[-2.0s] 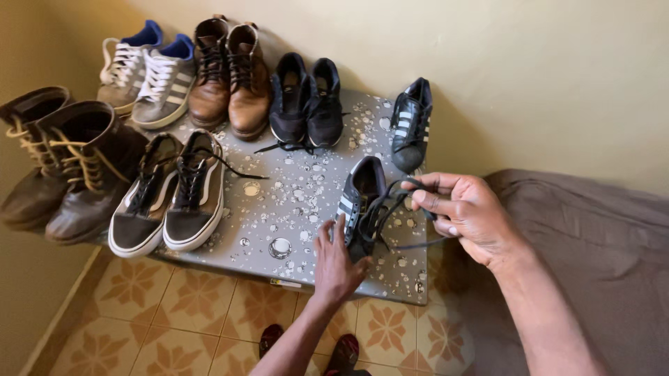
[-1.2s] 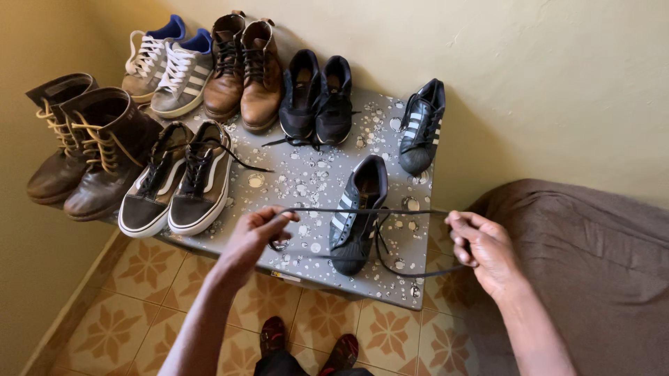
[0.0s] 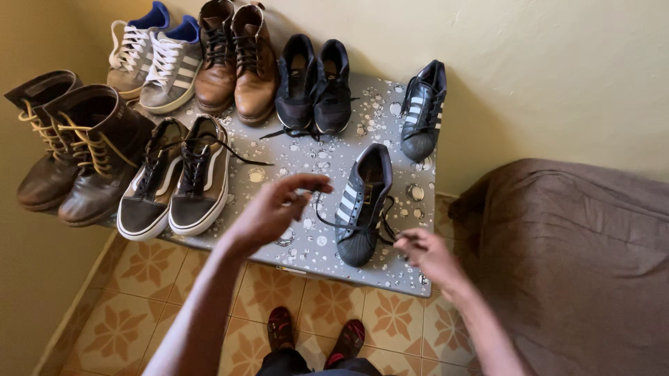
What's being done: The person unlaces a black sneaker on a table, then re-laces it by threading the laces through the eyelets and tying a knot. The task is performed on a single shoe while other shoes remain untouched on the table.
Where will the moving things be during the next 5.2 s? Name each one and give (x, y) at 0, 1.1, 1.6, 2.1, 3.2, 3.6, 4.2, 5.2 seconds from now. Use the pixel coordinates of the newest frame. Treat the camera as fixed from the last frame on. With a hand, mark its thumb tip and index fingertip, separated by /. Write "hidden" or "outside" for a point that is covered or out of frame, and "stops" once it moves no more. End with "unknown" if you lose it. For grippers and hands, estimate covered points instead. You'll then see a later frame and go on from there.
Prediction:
black shoelace: (385, 225) (395, 257) (398, 262) (406, 258) (383, 248) (384, 248) (383, 246) (381, 224)
left hand: (309, 198)/(326, 184) (376, 253)/(376, 249) (383, 244)/(379, 242) (391, 273)/(386, 263) (373, 240)/(369, 237) (371, 239)/(370, 235) (372, 236)/(370, 235) (350, 205)/(354, 208)
right hand: (398, 243)/(395, 239) (380, 288)/(393, 294) (402, 269)/(396, 286) (429, 216)/(413, 229) (394, 238)/(385, 240) (392, 235)/(386, 240) (374, 233)/(382, 236) (376, 235)/(385, 236)

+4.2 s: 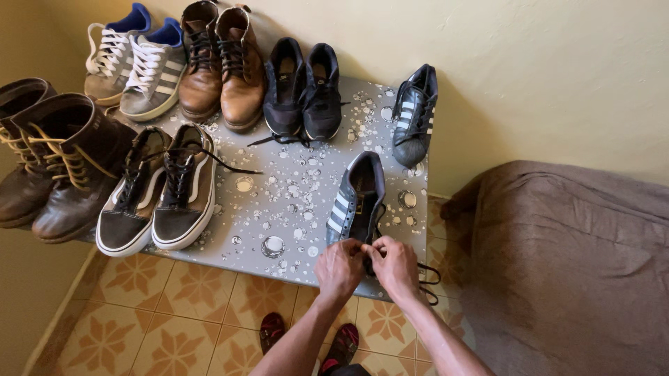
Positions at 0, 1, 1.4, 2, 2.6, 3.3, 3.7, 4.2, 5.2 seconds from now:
black shoelace: (374, 259) (372, 238) (372, 247) (357, 242) (280, 224) (376, 256) (394, 274) (366, 262) (352, 261)
left hand: (362, 250)/(360, 248) (338, 220)/(343, 222) (367, 244)/(360, 243) (319, 214)/(327, 217) (211, 140)/(225, 138) (368, 259)/(368, 270) (366, 288)/(368, 285) (341, 248)/(331, 244) (332, 246)/(333, 243)
right hand: (364, 246)/(373, 249) (366, 248)/(376, 249) (369, 248)/(375, 246) (370, 251)/(376, 248) (369, 253)/(375, 252) (383, 224)/(372, 228) (449, 197)/(436, 198) (361, 246)/(358, 242) (343, 246)/(342, 248)

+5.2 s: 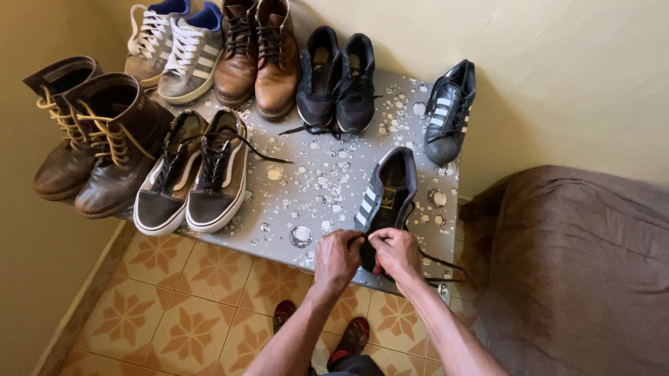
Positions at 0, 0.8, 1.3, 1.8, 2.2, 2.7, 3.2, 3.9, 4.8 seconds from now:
black shoelace: (378, 254) (374, 251) (322, 211) (281, 197) (280, 212) (328, 233) (420, 246) (479, 224) (486, 252)
left hand: (360, 238)/(361, 234) (356, 234)/(357, 229) (233, 142)/(234, 143) (119, 80)/(107, 61) (175, 104)/(176, 85) (377, 232)/(380, 218) (422, 254)/(411, 249) (363, 242)/(354, 243) (362, 247)/(353, 248)
right hand: (370, 238)/(368, 240) (367, 258)/(382, 231) (361, 262)/(382, 232) (360, 262)/(380, 233) (362, 257)/(384, 222) (399, 265)/(405, 239) (431, 240)/(426, 210) (656, 215)/outside unknown

